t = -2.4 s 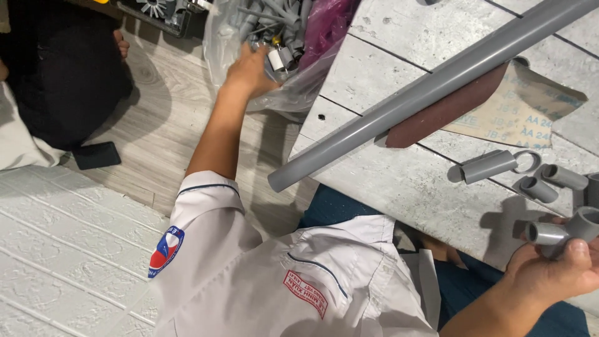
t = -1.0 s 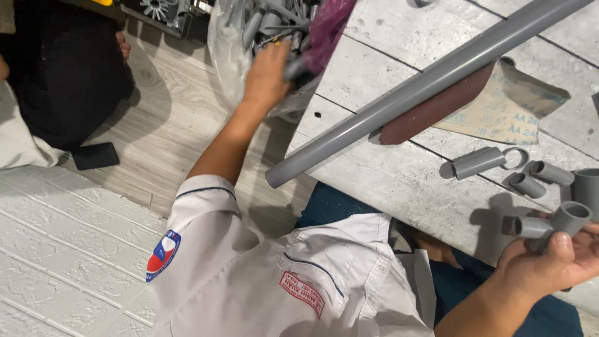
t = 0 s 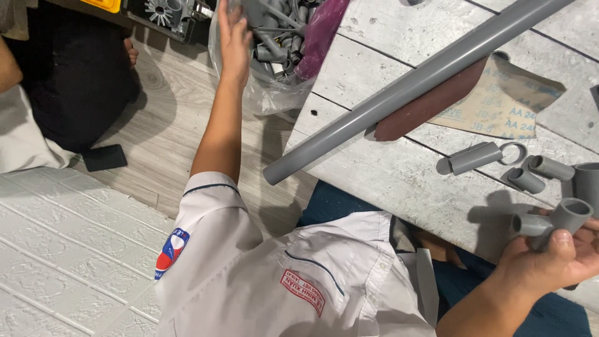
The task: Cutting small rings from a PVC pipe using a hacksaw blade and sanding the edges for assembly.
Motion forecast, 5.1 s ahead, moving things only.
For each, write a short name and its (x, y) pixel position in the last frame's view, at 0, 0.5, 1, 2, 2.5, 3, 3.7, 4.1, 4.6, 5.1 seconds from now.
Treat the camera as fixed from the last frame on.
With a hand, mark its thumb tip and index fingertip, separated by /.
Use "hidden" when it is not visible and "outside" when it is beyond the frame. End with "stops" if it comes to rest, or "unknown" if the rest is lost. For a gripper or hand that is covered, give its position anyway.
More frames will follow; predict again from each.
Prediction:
gray PVC tee fitting: (554, 223) (553, 224) (549, 222) (546, 222) (544, 226) (537, 232) (531, 290) (477, 237) (463, 235) (440, 226)
gray PVC piece with star-shaped fins: hidden hidden (249, 55) (281, 81) (281, 81) hidden hidden hidden hidden hidden
left hand: (244, 26)/outside (264, 97)/(253, 66) (252, 67)/(246, 64) (267, 60)/(263, 41) (252, 41)/(241, 14) (286, 80)/(291, 48) (514, 299)/(537, 276) (475, 262)/(479, 219) (462, 256)/(460, 221) (437, 239)/(429, 204)
right hand: (562, 234)/(583, 222) (562, 234)/(579, 221) (557, 231)/(579, 220) (552, 228)/(576, 218) (554, 232)/(578, 225) (547, 245)/(573, 222) (560, 311)/(563, 293) outside (596, 230)/outside unknown

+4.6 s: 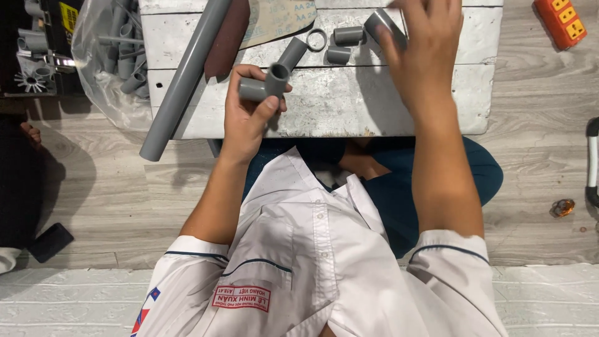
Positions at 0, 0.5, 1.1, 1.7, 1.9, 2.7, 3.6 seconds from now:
gray PVC tee fitting: (268, 86) (251, 90) (238, 86) (281, 78) (283, 53) (306, 58) (281, 60)
medium-length gray PVC pipe piece: hidden hidden hidden (386, 1) (340, 84) (334, 103) (315, 109)
short gray PVC pipe sleeve: (292, 53) (292, 53) (309, 83) (327, 54) stops
left hand: (277, 102)/(262, 80) (246, 97)/(236, 82) (223, 84)/(221, 63) (258, 74)/(276, 64) (254, 46)/(272, 34) (289, 45)/(298, 37) (260, 40)/(270, 43)

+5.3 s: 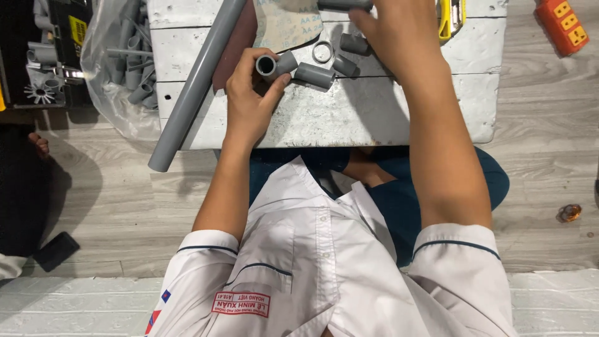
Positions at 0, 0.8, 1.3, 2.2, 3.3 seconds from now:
gray PVC tee fitting: (274, 66) (266, 63) (286, 100) (299, 137) (291, 37)
small narrow gray PVC pipe piece: (345, 66) (349, 74) (350, 83) (328, 134) (370, 76)
medium-length gray PVC pipe piece: (344, 4) (387, 37) stops
left hand: (288, 79)/(276, 60) (282, 67)/(266, 50) (307, 104)/(304, 73) (315, 138)/(321, 121) (296, 52)/(281, 20)
right hand: (357, 12)/outside (366, 70)/(369, 57) (355, 89)/(361, 66) (322, 138)/(329, 126) (374, 83)/(382, 72)

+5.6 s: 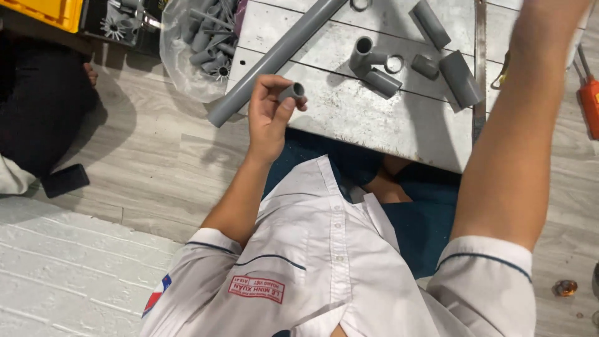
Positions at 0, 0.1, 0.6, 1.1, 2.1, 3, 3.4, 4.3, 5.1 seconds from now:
folded maroon sandpaper sheet: hidden (539, 17) (424, 75) (431, 82) (470, 120) (436, 18) (399, 59) (420, 32) (547, 23)
small narrow gray PVC pipe piece: (292, 93) (307, 99) (385, 113) (390, 116) (399, 122) (365, 105) hidden hidden (382, 85)
left hand: (293, 97)/(292, 84) (307, 99)/(310, 87) (393, 112)/(399, 105) (392, 120)/(392, 110) (396, 107)/(392, 115) (360, 82)/(357, 97) (359, 62)/(356, 81) (360, 93)/(351, 76) (378, 100)/(371, 89)

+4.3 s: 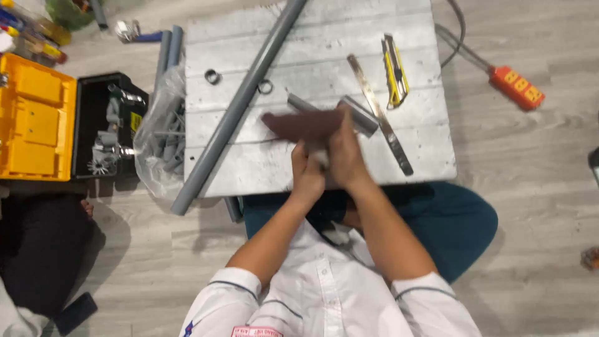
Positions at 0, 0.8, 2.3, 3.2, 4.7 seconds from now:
folded maroon sandpaper sheet: (304, 127) (372, 107) (372, 107) hidden hidden
hacksaw blade with taped handle: (379, 114) (379, 114) (358, 163) (373, 164) (359, 142)
small narrow gray PVC pipe piece: hidden (326, 154) (352, 165) (365, 160) (363, 157)
left hand: (318, 161)/(308, 151) (327, 166)/(317, 159) (358, 173)/(356, 160) (370, 168)/(363, 156) (362, 167)/(361, 152)
right hand: (334, 139)/(336, 109) (394, 125)/(406, 117) (404, 214)/(405, 207) (396, 207)/(397, 204) (387, 196)/(390, 193)

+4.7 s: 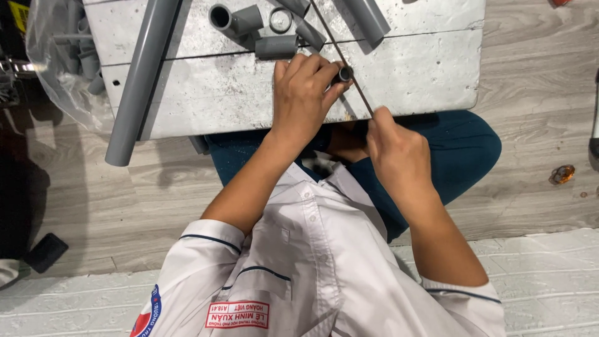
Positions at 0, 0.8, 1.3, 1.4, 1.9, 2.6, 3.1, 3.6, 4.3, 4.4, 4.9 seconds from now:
left hand: (342, 89)/(340, 68) (343, 89)/(339, 68) (344, 89)/(337, 74) (345, 89)/(336, 74) (339, 84)/(334, 68) (342, 83)/(333, 71) (337, 87)/(333, 72) (336, 83)/(333, 68) (338, 81)/(331, 72) (336, 81)/(331, 70) (334, 78)/(331, 64)
right hand: (374, 127)/(379, 124) (372, 127)/(378, 125) (370, 118)/(374, 115) (371, 119)/(376, 117) (366, 113)/(369, 112) (365, 115)/(368, 110) (360, 111)/(364, 104) (362, 112)/(365, 104) (366, 119)/(368, 114) (367, 126)/(371, 122) (361, 111)/(362, 105)

